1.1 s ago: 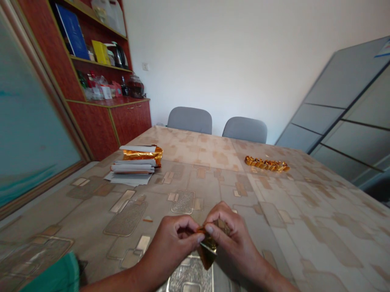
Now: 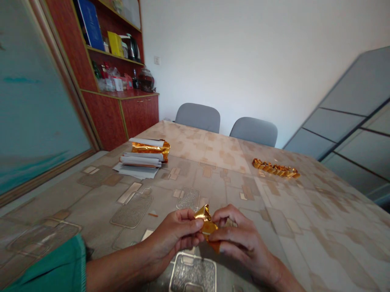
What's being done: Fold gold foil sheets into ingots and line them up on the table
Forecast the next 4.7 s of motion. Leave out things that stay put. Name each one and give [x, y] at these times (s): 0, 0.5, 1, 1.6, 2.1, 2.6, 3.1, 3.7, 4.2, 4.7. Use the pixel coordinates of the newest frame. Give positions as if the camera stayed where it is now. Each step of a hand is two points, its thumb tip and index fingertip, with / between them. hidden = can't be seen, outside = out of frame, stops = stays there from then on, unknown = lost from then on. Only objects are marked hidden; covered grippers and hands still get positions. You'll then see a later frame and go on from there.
left hand: [209, 223]/[200, 223] [212, 225]/[206, 230] [215, 233]/[208, 236] [212, 224]/[204, 226] [209, 221]/[201, 223] [210, 222]/[202, 225] [211, 222]/[203, 220] [211, 222]/[200, 228] [213, 225]/[204, 228] [209, 216]/[207, 217]
right hand: [213, 247]/[205, 243] [211, 224]/[216, 236] [206, 236]/[209, 246] [210, 225]/[214, 231] [211, 225]/[216, 231] [216, 220]/[216, 228] [212, 221]/[213, 230] [213, 227]/[211, 240] [208, 228]/[213, 237] unknown

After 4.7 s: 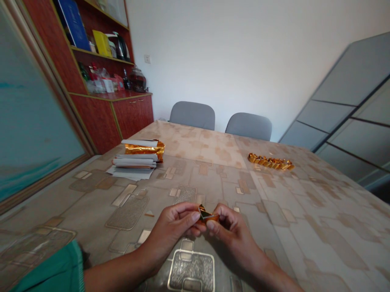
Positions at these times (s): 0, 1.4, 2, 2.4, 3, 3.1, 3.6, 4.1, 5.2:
folded gold foil ingot: [207, 216] [207, 221] [204, 212] [205, 211] [205, 210] [205, 210] [202, 211] [204, 215] [208, 236]
left hand: [204, 211]/[203, 213] [207, 220]/[200, 225] [204, 214]/[194, 216] [203, 211]/[197, 217] [202, 211]/[195, 210] [202, 211]/[196, 210] [202, 213]/[196, 213] [202, 213]/[197, 214] [206, 233]/[205, 233]

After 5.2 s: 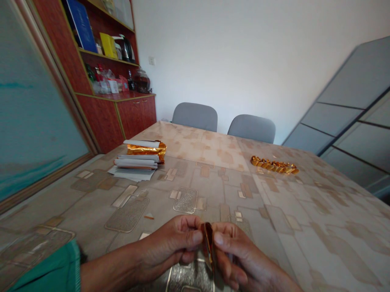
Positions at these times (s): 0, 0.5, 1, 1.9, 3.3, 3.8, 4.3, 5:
folded gold foil ingot: [208, 243] [210, 236] [209, 242] [205, 242] [206, 240] [204, 249] [206, 257] [209, 246]
left hand: [207, 239]/[206, 239] [208, 235]/[213, 244] [206, 233]/[210, 223] unknown
right hand: [215, 234]/[206, 252] [217, 228]/[210, 243] [213, 229]/[211, 242] [215, 262]/[203, 254] [209, 241]/[211, 235] [212, 247]/[212, 245] [212, 251]/[210, 249] [212, 235]/[206, 243]

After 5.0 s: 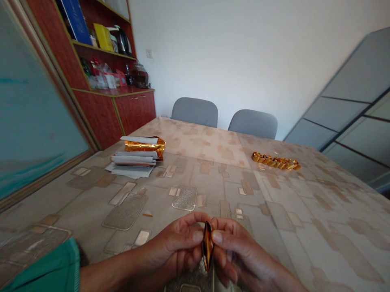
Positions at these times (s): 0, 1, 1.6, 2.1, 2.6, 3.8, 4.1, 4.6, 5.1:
folded gold foil ingot: [208, 245] [201, 242] [200, 242] [203, 234] [206, 219] [206, 242] [204, 241] [204, 245] [206, 250]
left hand: [204, 233]/[207, 225] [207, 230]/[202, 226] [207, 230]/[204, 227] [200, 217]/[204, 217] [208, 238]/[212, 231] unknown
right hand: [212, 234]/[205, 242] [205, 235]/[203, 240] [207, 232]/[201, 243] [210, 229]/[201, 235] [217, 224]/[215, 231] [216, 238]/[211, 246] [215, 231]/[215, 257] [213, 229]/[210, 254] [213, 227]/[223, 269]

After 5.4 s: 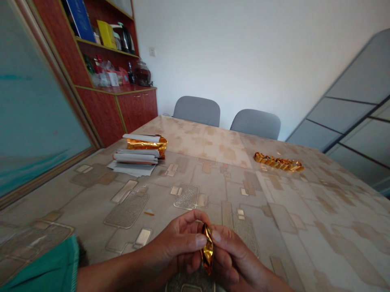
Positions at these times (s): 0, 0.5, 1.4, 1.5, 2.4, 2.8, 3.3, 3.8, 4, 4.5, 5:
folded gold foil ingot: [207, 248] [209, 250] [208, 243] [208, 242] [207, 236] [205, 240] [208, 235] [212, 237] [213, 232] [212, 233] [212, 235]
left hand: [208, 239]/[207, 229] [207, 233]/[209, 225] [207, 229]/[207, 219] [206, 228]/[207, 219] [205, 222]/[206, 214] [210, 228]/[207, 220] [207, 222]/[210, 216] [209, 233]/[211, 218] [209, 232]/[209, 219] [209, 237]/[209, 218] [207, 238]/[211, 222]
right hand: [216, 227]/[224, 266] [218, 227]/[228, 269] [216, 225]/[227, 258] [215, 225]/[226, 258] [215, 223]/[214, 242] [213, 225]/[216, 255] [216, 223]/[219, 247] [217, 222]/[219, 245] [218, 221]/[221, 230] [217, 227]/[216, 235] [217, 234]/[207, 245]

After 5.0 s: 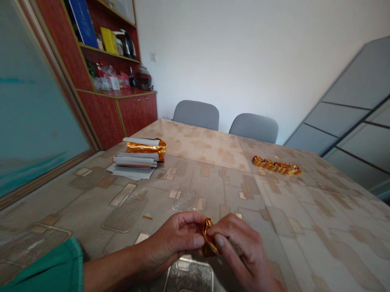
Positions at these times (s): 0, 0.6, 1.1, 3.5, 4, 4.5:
folded gold foil ingot: [209, 238] [206, 226] [210, 229] hidden [305, 172] [305, 172]
left hand: [205, 242]/[209, 226] [202, 235]/[203, 220] [203, 235]/[203, 220] unknown
right hand: [215, 238]/[205, 249] [211, 251]/[210, 236] [209, 243]/[204, 238] unknown

